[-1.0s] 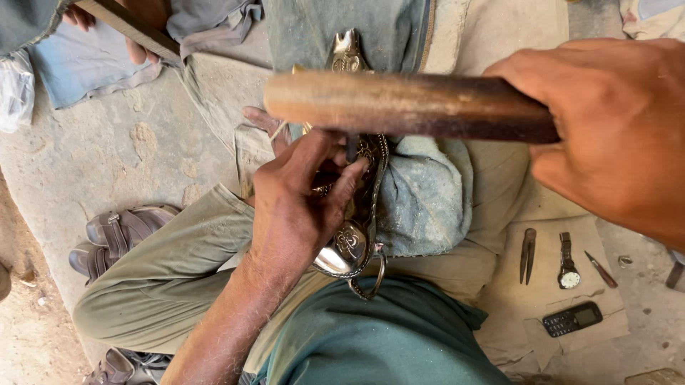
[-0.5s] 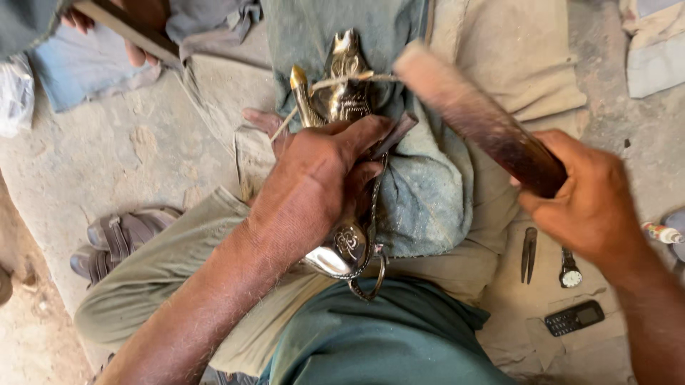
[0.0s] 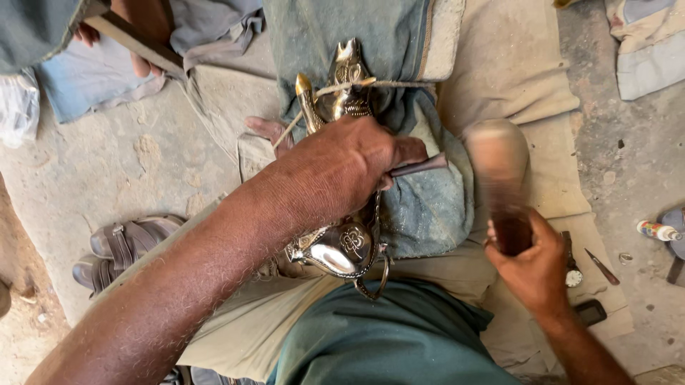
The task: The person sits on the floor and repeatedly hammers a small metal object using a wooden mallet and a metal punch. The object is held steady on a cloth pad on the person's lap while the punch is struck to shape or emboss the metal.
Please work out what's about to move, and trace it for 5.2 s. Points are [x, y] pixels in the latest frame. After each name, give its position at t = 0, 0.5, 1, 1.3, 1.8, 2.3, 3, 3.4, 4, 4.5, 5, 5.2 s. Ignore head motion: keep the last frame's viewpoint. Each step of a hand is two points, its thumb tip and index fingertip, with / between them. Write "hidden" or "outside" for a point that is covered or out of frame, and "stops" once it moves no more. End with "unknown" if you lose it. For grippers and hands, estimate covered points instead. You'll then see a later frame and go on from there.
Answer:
wooden mallet stick: [505, 198] [534, 247] [596, 155] [570, 100] [459, 94] [603, 83] [476, 80] [485, 87] [481, 172] [498, 210] [474, 234] [562, 227]
metal punch: [407, 169] [419, 194] [370, 141] [366, 143] [346, 154] [327, 155] [344, 154] [369, 145] [398, 159] [415, 180] [418, 195] [412, 164]
left hand: [390, 169]/[423, 160] [414, 176]/[452, 192] [367, 163]/[369, 136] [364, 170]/[365, 130] [354, 177]/[338, 155] [350, 170]/[320, 172] [358, 175]/[342, 148] [371, 172]/[371, 135] [369, 163]/[402, 150] [396, 163]/[384, 182] [409, 176]/[419, 188] [393, 179]/[419, 162]
right hand: [491, 238]/[504, 219] [478, 269]/[492, 259] [527, 213]/[541, 197] [535, 170]/[547, 150] [520, 154]/[502, 111] [516, 123]/[532, 82] [495, 149]/[522, 132] [510, 157]/[520, 130] [490, 220]/[502, 204] [465, 260]/[476, 248] [460, 274]/[473, 266] [481, 253]/[492, 249]

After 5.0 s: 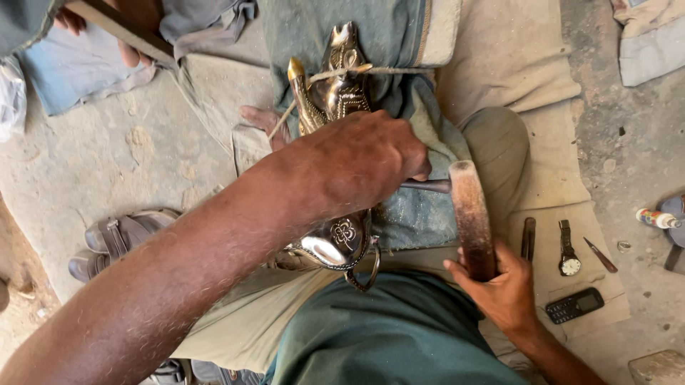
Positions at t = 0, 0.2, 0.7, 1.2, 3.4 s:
wooden mallet stick: [473, 225] [562, 216] [511, 206] [512, 202] hidden
metal punch: [417, 185] [411, 154] [402, 162] [401, 160] [337, 139]
left hand: [408, 166]/[418, 178] [392, 169]/[418, 151] [390, 169]/[432, 146] [380, 160]/[414, 150] [360, 155]/[332, 149]
right hand: [459, 264]/[472, 256] [480, 244]/[491, 239] [463, 252]/[478, 237] [464, 253]/[473, 225] unknown

